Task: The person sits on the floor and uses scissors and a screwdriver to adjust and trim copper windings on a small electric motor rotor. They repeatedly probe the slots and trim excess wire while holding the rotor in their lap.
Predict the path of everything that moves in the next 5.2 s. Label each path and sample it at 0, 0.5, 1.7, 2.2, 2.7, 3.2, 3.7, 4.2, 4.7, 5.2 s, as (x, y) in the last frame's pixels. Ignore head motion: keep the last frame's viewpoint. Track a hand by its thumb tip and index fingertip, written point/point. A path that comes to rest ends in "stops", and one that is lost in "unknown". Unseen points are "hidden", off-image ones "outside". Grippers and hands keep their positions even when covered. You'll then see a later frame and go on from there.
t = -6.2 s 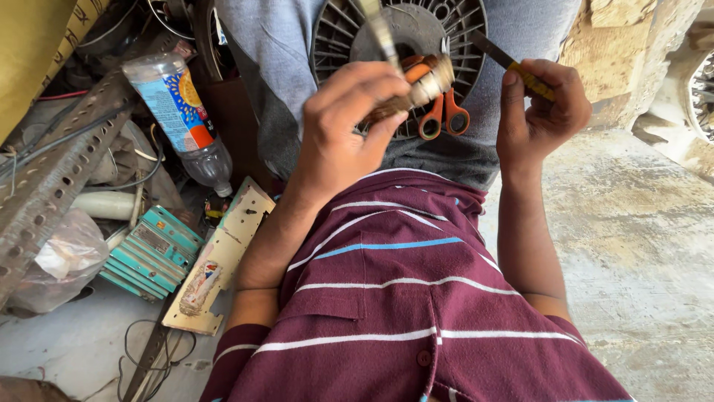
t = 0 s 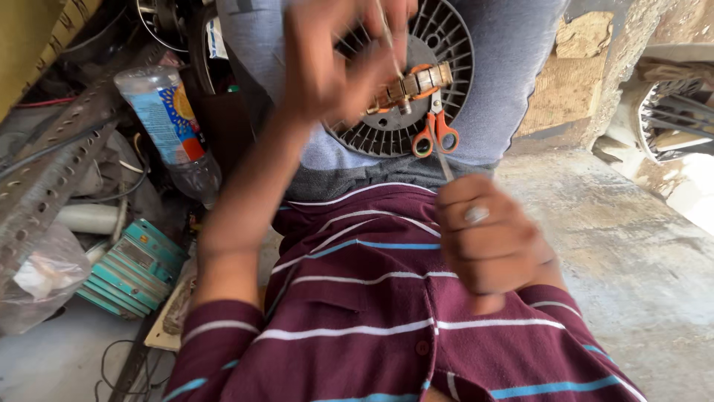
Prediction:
motor rotor with copper windings and shaft: (404, 88) (403, 86) (408, 82) (407, 81) (400, 81) (393, 86) (382, 82) (383, 85) (393, 93) (399, 85)
blue-handled screwdriver: (455, 192) (429, 156) (489, 69) (493, 77) (487, 123) (456, 93) (460, 94) (383, 32) (399, 15) (431, 119)
left hand: (404, 30)/(399, 15) (413, 93)/(398, 46) (416, 95)/(396, 57) (414, 90)/(393, 47) (402, 102)/(369, 57) (408, 127)/(352, 64) (400, 130)/(348, 68) (403, 125)/(354, 72) (404, 130)/(369, 87) (402, 108)/(372, 73)
right hand: (491, 309)/(472, 269) (437, 260)/(429, 221) (551, 76)/(499, 139) (583, 83)/(508, 129) (606, 193)/(553, 219) (463, 105)/(485, 153) (474, 89)/(529, 97) outside/(433, 48) outside/(444, 42) (498, 139)/(477, 179)

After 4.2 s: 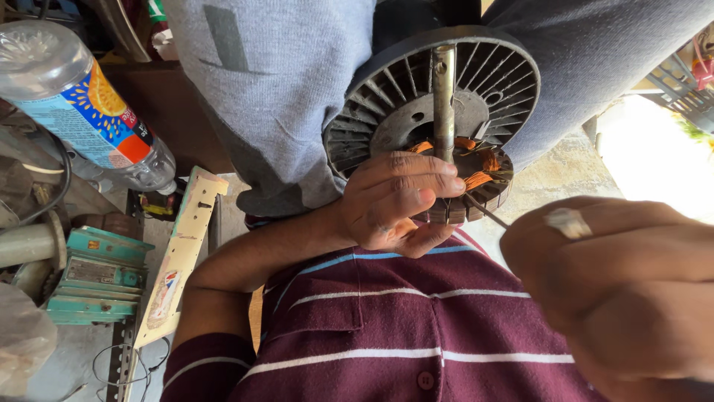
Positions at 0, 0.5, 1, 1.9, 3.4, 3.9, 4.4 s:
motor rotor with copper windings and shaft: (455, 184) (460, 183) (480, 196) (484, 192) (499, 223) (506, 231) (511, 235)
blue-handled screwdriver: (524, 239) (578, 275) (540, 340) (531, 327) (621, 183) (588, 168) (681, 316)
left hand: (462, 225)/(430, 190) (459, 220)/(437, 188) (468, 206)/(453, 192) (473, 201)/(457, 190) (462, 217)/(443, 215) (477, 224)/(471, 226) (520, 216)/(548, 221)
right hand: (604, 306)/(596, 312) outside/(617, 316) outside outside/(542, 374) (613, 173)/(606, 162) (579, 157)/(593, 151) (704, 358)/(655, 320)

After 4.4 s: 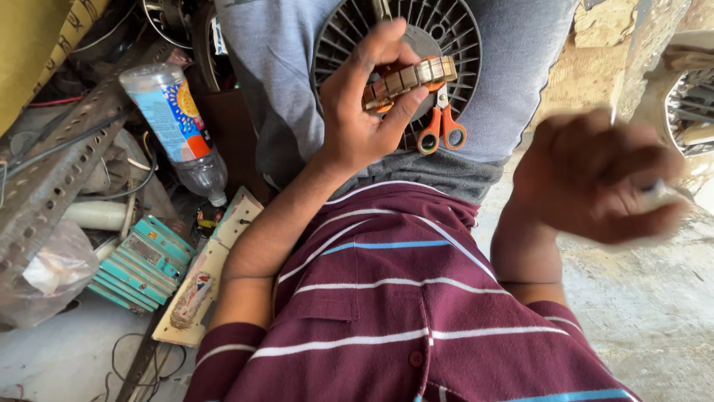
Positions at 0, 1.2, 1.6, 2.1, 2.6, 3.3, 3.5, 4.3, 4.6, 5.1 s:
motor rotor with copper windings and shaft: (407, 82) (407, 74) (408, 72) (412, 72) (411, 75) (401, 74) (404, 82) (403, 74) (399, 79) (383, 72)
blue-handled screwdriver: (625, 151) (490, 121) (485, 120) (488, 112) (488, 104) (454, 122) (449, 136) (466, 123) (437, 149) (415, 140)
left hand: (424, 84)/(393, 22) (403, 90)/(372, 42) (401, 88)/(369, 39) (399, 89)/(370, 42) (398, 89)/(368, 40) (400, 90)/(373, 40) (400, 91)/(377, 40) (395, 89)/(363, 34) (396, 98)/(361, 42) (388, 100)/(355, 52)
right hand: (667, 182)/(615, 177) (598, 155)/(553, 161) (581, 150)/(538, 160) (598, 135)/(544, 149) (607, 103)/(550, 127) (472, 103)/(464, 131) (420, 141)/(436, 157) (559, 166)/(513, 166) (485, 225)/(469, 215) (425, 184)/(437, 205)

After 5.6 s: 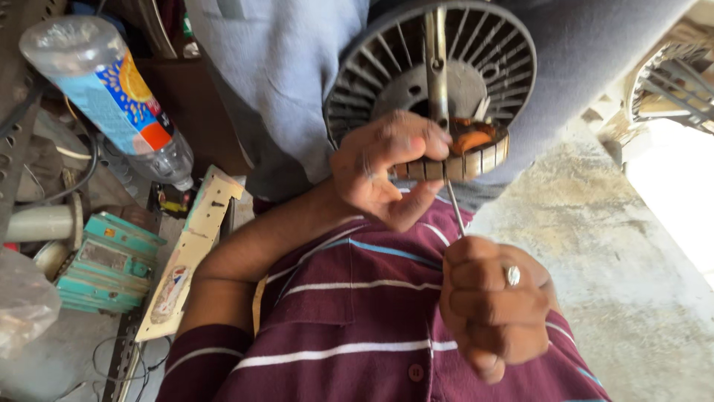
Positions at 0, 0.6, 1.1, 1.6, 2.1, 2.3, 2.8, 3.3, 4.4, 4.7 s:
motor rotor with copper windings and shaft: (451, 156) (465, 152) (462, 152) (470, 152) (469, 154) (469, 149) (447, 157) (447, 158) (484, 164) (510, 183)
blue-handled screwdriver: (465, 246) (495, 254) (516, 270) (481, 260) (530, 255) (518, 244) (533, 278) (538, 190) (611, 229) (561, 288)
left hand: (436, 173)/(420, 136) (442, 164)/(429, 123) (443, 159)/(431, 127) (446, 163)/(434, 124) (448, 166)/(436, 126) (451, 164)/(437, 125) (433, 188)/(421, 136) (437, 208)/(421, 179) (479, 184)/(485, 155) (503, 178)/(529, 161)
right hand: (478, 346)/(474, 325) (547, 369)/(510, 331) (560, 363)/(532, 343) (500, 365)/(481, 332) (617, 370)/(557, 337) (602, 346)/(554, 329) (459, 295)/(467, 299) (646, 176)/(610, 209) outside/(670, 304) (586, 393)/(567, 361)

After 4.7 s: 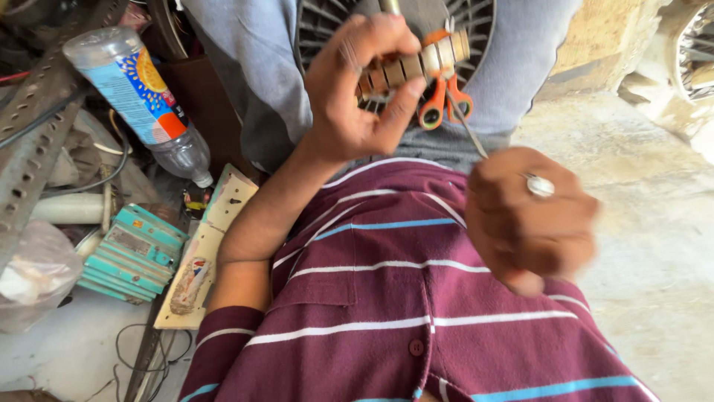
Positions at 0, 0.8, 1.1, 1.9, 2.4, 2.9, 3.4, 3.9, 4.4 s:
motor rotor with copper windings and shaft: (411, 65) (429, 62) (425, 68) (434, 67) (431, 63) stops
blue-handled screwdriver: (489, 163) (443, 154) (429, 138) (429, 154) (428, 170) (436, 159) (478, 161) (441, 165) (450, 166)
left hand: (416, 72)/(400, 21) (428, 66)/(415, 14) (423, 73)/(407, 16) (425, 73)/(420, 19) (425, 69)/(417, 17) (424, 72)/(417, 21) (419, 70)/(412, 21) (421, 63)/(423, 8) (420, 65)/(423, 13)
right hand: (527, 264)/(525, 253) (432, 238)/(440, 214) (404, 219)/(422, 203) (382, 224)/(409, 216) (390, 250)/(412, 241) (403, 234)/(425, 229) (460, 216)/(474, 210) (409, 238)/(430, 236) (424, 234)/(431, 219)

